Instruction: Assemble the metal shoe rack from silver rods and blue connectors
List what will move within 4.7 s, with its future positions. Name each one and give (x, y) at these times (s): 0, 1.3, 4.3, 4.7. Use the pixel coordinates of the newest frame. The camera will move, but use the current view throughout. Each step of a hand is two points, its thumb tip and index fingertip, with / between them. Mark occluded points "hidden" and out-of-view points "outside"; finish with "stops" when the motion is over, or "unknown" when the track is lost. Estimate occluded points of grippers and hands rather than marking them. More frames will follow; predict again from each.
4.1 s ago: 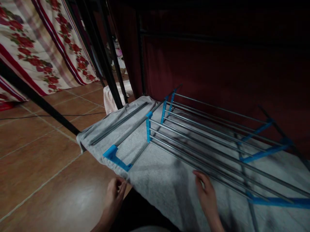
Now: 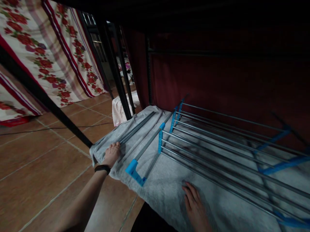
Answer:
silver metal rod: (137, 128) (137, 131) (209, 214) (203, 212)
right hand: (186, 197)/(182, 189) (187, 200)/(181, 190) (218, 229)/(225, 226) (219, 230)/(225, 231)

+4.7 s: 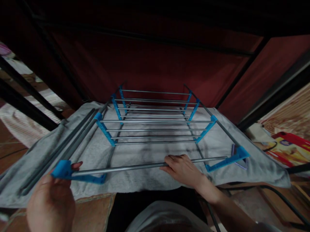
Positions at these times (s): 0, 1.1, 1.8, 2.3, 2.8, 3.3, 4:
silver metal rod: (153, 166) (152, 167) (150, 171) (151, 169) stops
left hand: (54, 173)/(70, 166) (41, 175)/(81, 164) (45, 169)/(78, 163) (53, 168)/(77, 156) (52, 167)/(77, 151) (78, 168)/(77, 154) (90, 171)/(90, 157)
right hand: (162, 168)/(167, 166) (158, 171)/(162, 170) (160, 176)/(164, 175) (162, 175)/(163, 172) (160, 173)/(162, 176) (160, 173)/(159, 168) (158, 173)/(157, 170)

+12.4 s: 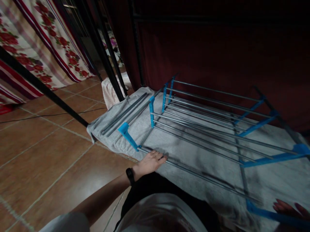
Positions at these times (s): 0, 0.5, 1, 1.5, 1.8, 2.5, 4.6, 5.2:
silver metal rod: (183, 168) (183, 170) (182, 169) (185, 161) (180, 166) (182, 168) (179, 168) (176, 167)
left hand: (163, 163)/(165, 160) (162, 163)/(164, 160) (160, 162)/(163, 159) (160, 159)/(165, 156) (159, 161)/(163, 158) (166, 165)/(171, 158) (245, 204)/(246, 196) (242, 203)/(243, 203)

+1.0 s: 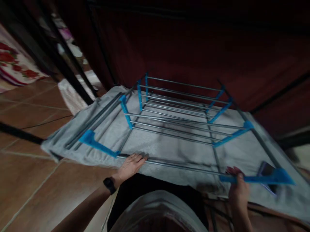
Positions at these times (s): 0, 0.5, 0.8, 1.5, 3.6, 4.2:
silver metal rod: (166, 164) (168, 155) (164, 161) (166, 162) (163, 163) (161, 163)
left hand: (143, 162)/(147, 159) (143, 160)/(148, 155) (142, 162)/(146, 157) (149, 164)/(154, 156) (218, 178)/(219, 170) (217, 177)/(217, 177)
right hand: (238, 175)/(231, 169) (231, 173)/(224, 169) (229, 175)/(222, 170) (225, 179)/(221, 173) (225, 175)/(220, 171) (226, 177)/(221, 172)

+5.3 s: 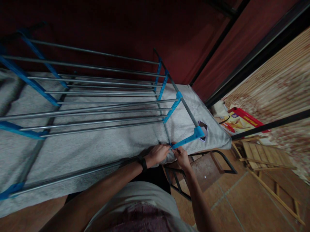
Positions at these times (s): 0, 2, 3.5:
metal shoe rack with blue connectors: (116, 110) (107, 114) (107, 117)
left hand: (169, 151)/(170, 149) (60, 189)/(68, 182) outside/(9, 192)
right hand: (173, 150)/(171, 146) (157, 173)/(155, 167) (139, 161)/(141, 161)

